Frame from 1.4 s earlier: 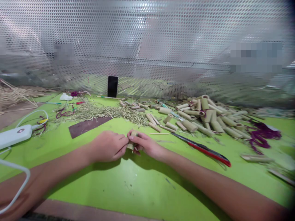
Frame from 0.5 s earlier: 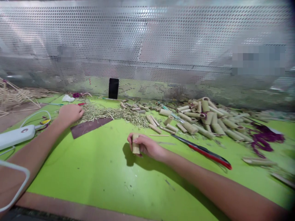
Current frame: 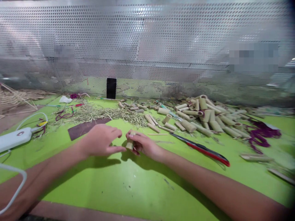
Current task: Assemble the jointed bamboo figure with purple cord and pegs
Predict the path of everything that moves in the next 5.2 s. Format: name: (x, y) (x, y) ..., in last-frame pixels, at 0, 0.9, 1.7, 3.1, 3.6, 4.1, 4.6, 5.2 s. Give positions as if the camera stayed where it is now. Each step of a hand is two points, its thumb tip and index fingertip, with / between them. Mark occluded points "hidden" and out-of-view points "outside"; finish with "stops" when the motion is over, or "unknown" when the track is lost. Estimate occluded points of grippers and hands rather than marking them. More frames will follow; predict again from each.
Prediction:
left hand: (126, 146)/(119, 139) (127, 148)/(122, 152) (121, 145)/(121, 147) (121, 150)/(118, 155) (119, 148)/(117, 152) (123, 143)/(119, 148) (124, 145)/(121, 150) (121, 149)/(117, 153)
right hand: (127, 135)/(128, 140) (127, 138)/(128, 143) (127, 135)/(129, 140) (125, 138)/(128, 147) (125, 139)/(129, 147) (124, 137)/(127, 142) (124, 137)/(128, 142) (122, 138)/(127, 144)

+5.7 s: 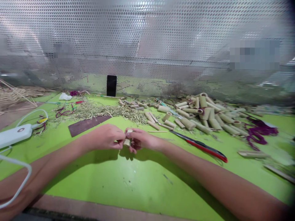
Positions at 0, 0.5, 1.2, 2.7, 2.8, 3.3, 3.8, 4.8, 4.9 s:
short bamboo tube: (128, 139) (135, 144) (133, 144) (135, 147) (136, 147) (134, 145) stops
left hand: (118, 140)/(116, 144) (75, 107)/(70, 110) (88, 105)/(85, 110) (121, 140)/(115, 143) (106, 120)/(102, 126) (107, 122)/(104, 123) (128, 149)/(122, 151) (116, 134)/(112, 140) (113, 129)/(109, 136)
right hand: (123, 135)/(126, 141) (130, 140)/(129, 144) (127, 147)/(127, 143) (131, 152)/(130, 148) (132, 153)/(132, 147) (130, 145)/(129, 144) stops

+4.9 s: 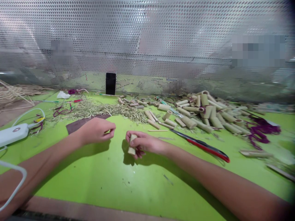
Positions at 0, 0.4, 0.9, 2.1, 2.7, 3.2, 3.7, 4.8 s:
short bamboo tube: (133, 145) (132, 146) (130, 149) (129, 144) (131, 140) (130, 141) (130, 142) (130, 151)
left hand: (111, 129)/(108, 135) (119, 144)/(113, 138) unknown
right hand: (128, 144)/(129, 144) (129, 146)/(127, 145) (127, 149)/(125, 147) (125, 144)/(125, 144) (127, 139)/(126, 139) (127, 140)/(126, 140) (126, 140)/(126, 142) (128, 155)/(126, 150)

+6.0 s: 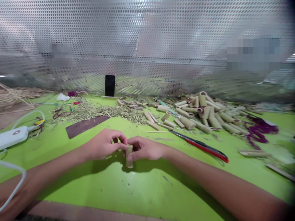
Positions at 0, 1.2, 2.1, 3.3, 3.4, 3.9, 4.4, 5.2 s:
short bamboo tube: (130, 156) (126, 147) (126, 144) (128, 152) (128, 153) (128, 148) (128, 151) (127, 140)
left hand: (127, 146)/(125, 148) (124, 141)/(126, 142) (72, 105)/(73, 104) (127, 144)/(126, 147) (127, 144)/(125, 148) (126, 142)/(125, 142) (125, 141)/(124, 144) (114, 120)/(113, 123)
right hand: (126, 161)/(125, 157) (123, 149)/(123, 147) (123, 150)/(122, 144) (123, 156)/(125, 155) (123, 157)/(126, 157) (124, 150)/(126, 152) (122, 154)/(125, 155) (124, 138)/(124, 142)

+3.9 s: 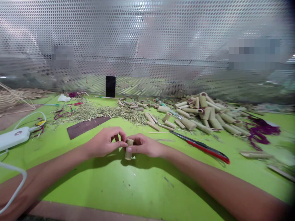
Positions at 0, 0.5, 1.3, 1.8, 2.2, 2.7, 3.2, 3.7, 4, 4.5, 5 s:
short bamboo tube: (129, 149) (128, 151) (128, 141) (131, 141) (128, 145) (127, 142) stops
dark brown sandpaper strip: (88, 126) (88, 126) (88, 126) (88, 126) (88, 126) (88, 126) (88, 126) (88, 126) (95, 123) (95, 120) (91, 112)
left hand: (126, 143)/(126, 143) (126, 142)/(125, 145) (115, 121)/(113, 123) (105, 117)/(104, 112) (131, 154)/(134, 136) (130, 151)/(131, 136) (127, 148)/(131, 136) (127, 151)/(130, 134) (104, 123)/(101, 120) (95, 122)/(97, 117) (94, 112)/(95, 110)
right hand: (124, 151)/(127, 153) (123, 155)/(126, 156) (124, 139)/(124, 142) (126, 134)/(126, 142) (123, 141)/(123, 144) (125, 145)/(124, 146) (124, 148)/(123, 145) (124, 146)/(124, 145) (123, 144)/(124, 144) stops

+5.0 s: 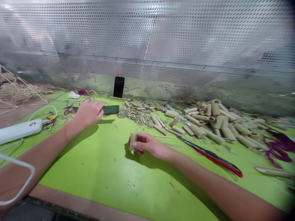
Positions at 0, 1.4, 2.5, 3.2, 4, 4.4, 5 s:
short bamboo tube: (133, 142) (134, 142) (160, 121) (136, 141) (132, 147) (130, 148) (129, 144)
dark brown sandpaper strip: (100, 110) (96, 138) (138, 160) (125, 166) (121, 166) stops
left hand: (102, 110)/(103, 109) (111, 135)/(109, 126) (123, 171)/(132, 173) (127, 164)/(129, 134) (125, 164)/(130, 135) (126, 165)/(130, 135) (122, 166)/(130, 133)
right hand: (131, 144)/(131, 146) (130, 144)/(130, 145) (153, 116)/(155, 122) (133, 143)/(133, 139) (131, 150)/(127, 147) (131, 151)/(124, 146) (130, 148)/(127, 145)

